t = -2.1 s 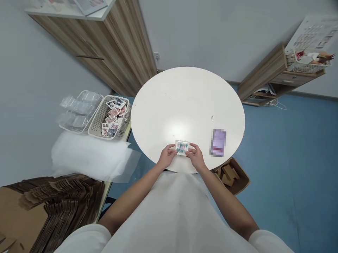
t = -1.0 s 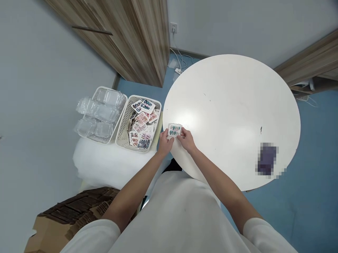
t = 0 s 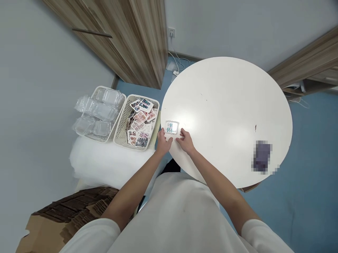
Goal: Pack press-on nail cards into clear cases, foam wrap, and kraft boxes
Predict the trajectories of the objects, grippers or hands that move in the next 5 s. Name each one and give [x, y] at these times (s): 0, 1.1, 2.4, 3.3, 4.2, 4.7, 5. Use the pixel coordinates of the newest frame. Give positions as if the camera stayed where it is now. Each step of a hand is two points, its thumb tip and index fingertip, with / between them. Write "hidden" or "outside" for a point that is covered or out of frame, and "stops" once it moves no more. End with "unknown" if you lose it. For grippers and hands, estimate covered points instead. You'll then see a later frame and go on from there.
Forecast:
white foam wrap sheet: [110, 162] [110, 162] [110, 162] [112, 159] [114, 161] [118, 168] [119, 167]
left hand: [171, 138]/[164, 128] [200, 167]/[198, 161] [143, 189]/[138, 181] [132, 167]/[133, 166] [131, 170]/[131, 169] [136, 191]/[133, 184] [138, 193]/[135, 186]
right hand: [177, 139]/[181, 128] [252, 162]/[259, 157] [144, 185]/[142, 167] [143, 175]/[131, 168] [136, 163]/[132, 160] [128, 161]/[124, 154] [127, 159]/[129, 155]

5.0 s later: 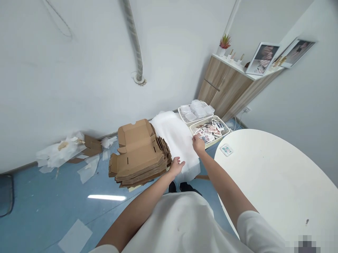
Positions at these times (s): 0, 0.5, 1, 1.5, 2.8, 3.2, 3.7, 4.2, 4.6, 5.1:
white foam wrap sheet: [178, 141] [179, 140] [176, 140] [186, 136] [244, 192] [247, 197] [245, 196] stops
left hand: [184, 162]/[180, 158] [185, 164]/[182, 161] [187, 157]/[180, 151] [191, 145]/[179, 141] [241, 186]/[237, 175] [242, 189]/[243, 178] [238, 199]/[243, 193] [237, 196]/[243, 189] [237, 193]/[244, 185] [219, 153]/[219, 144]
right hand: [194, 140]/[193, 139] [198, 139]/[196, 141] [188, 140]/[187, 138] [204, 135]/[200, 130] [274, 221]/[270, 212] [267, 226]/[269, 218] [251, 223]/[255, 215] [253, 221]/[256, 214] [252, 212]/[257, 206] [229, 162]/[231, 158]

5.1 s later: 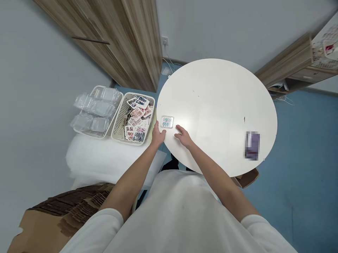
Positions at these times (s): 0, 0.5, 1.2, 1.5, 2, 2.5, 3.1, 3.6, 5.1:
clear plastic case with teal press-on nails: [167, 122] [175, 125] [215, 149] [213, 151] [212, 153] [213, 156] [210, 154] [212, 153] hidden
left hand: [164, 131]/[158, 121] [170, 134]/[168, 124] [208, 159]/[208, 146] [208, 162]/[207, 149] [205, 165]/[207, 152] [207, 165]/[213, 155] [207, 165]/[213, 154] [207, 155]/[213, 154] [212, 157]/[215, 147]
right hand: [175, 134]/[176, 125] [179, 135]/[179, 125] [222, 161]/[219, 152] [220, 164]/[216, 154] [219, 166]/[215, 157] [215, 166]/[215, 155] [213, 160]/[209, 153] [214, 165]/[213, 152] [220, 147]/[215, 147]

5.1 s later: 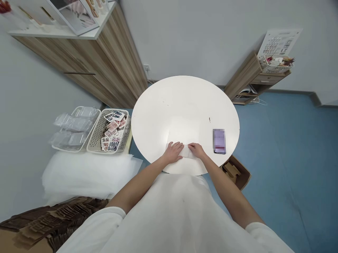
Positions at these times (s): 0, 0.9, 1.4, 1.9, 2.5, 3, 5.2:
white foam wrap sheet: [184, 142] [182, 148] [180, 151] [178, 149] [180, 149] [181, 148] [172, 147]
left hand: [182, 157]/[185, 147] [178, 165]/[182, 155] [178, 162]/[180, 159] [169, 150]/[168, 151] [164, 149]/[163, 147] [180, 166]/[185, 154] unknown
right hand: [189, 147]/[187, 148] [185, 165]/[184, 157] [184, 160]/[183, 158] [186, 150]/[186, 148] [198, 153]/[200, 148] [190, 153]/[194, 149] [178, 159]/[179, 149]

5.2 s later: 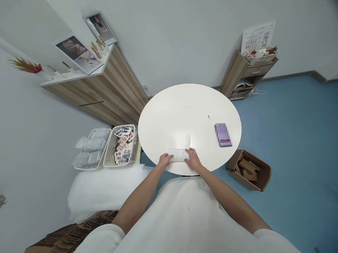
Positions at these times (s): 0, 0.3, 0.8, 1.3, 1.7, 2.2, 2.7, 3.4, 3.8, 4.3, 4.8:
white foam wrap sheet: [179, 150] [183, 148] [184, 146] [185, 147] [185, 150] [185, 151] [185, 150] [186, 150] [174, 146] [149, 137] [149, 136]
right hand: [187, 160]/[186, 150] [186, 160]/[185, 150] [188, 153]/[186, 151] [189, 160]/[187, 148] [188, 166]/[183, 154] [188, 149]/[188, 154] [190, 157]/[190, 147] [192, 161]/[192, 151] [176, 154]/[177, 146] [148, 143]/[152, 136] [150, 143]/[153, 135]

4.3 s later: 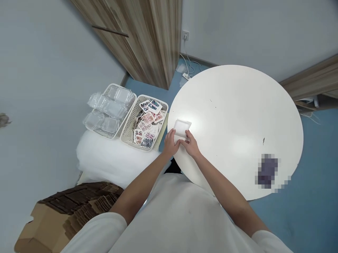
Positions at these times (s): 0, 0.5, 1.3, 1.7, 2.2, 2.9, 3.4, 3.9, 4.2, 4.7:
flat kraft cardboard box blank: [45, 231] [45, 231] [45, 231] [45, 231] [77, 224] [62, 234] [76, 236] [135, 203] [200, 183] [221, 157]
left hand: [179, 140]/[176, 130] [181, 141]/[175, 130] [164, 213]/[162, 201] outside outside outside outside outside/[81, 252] [168, 211]/[170, 200] [204, 168]/[203, 161]
right hand: [181, 140]/[185, 130] [183, 141]/[188, 130] [176, 190]/[172, 182] [125, 238]/[116, 227] [82, 236]/[82, 229] outside outside/[79, 240] [171, 230]/[167, 206] [239, 211]/[228, 201] [242, 183]/[236, 178]

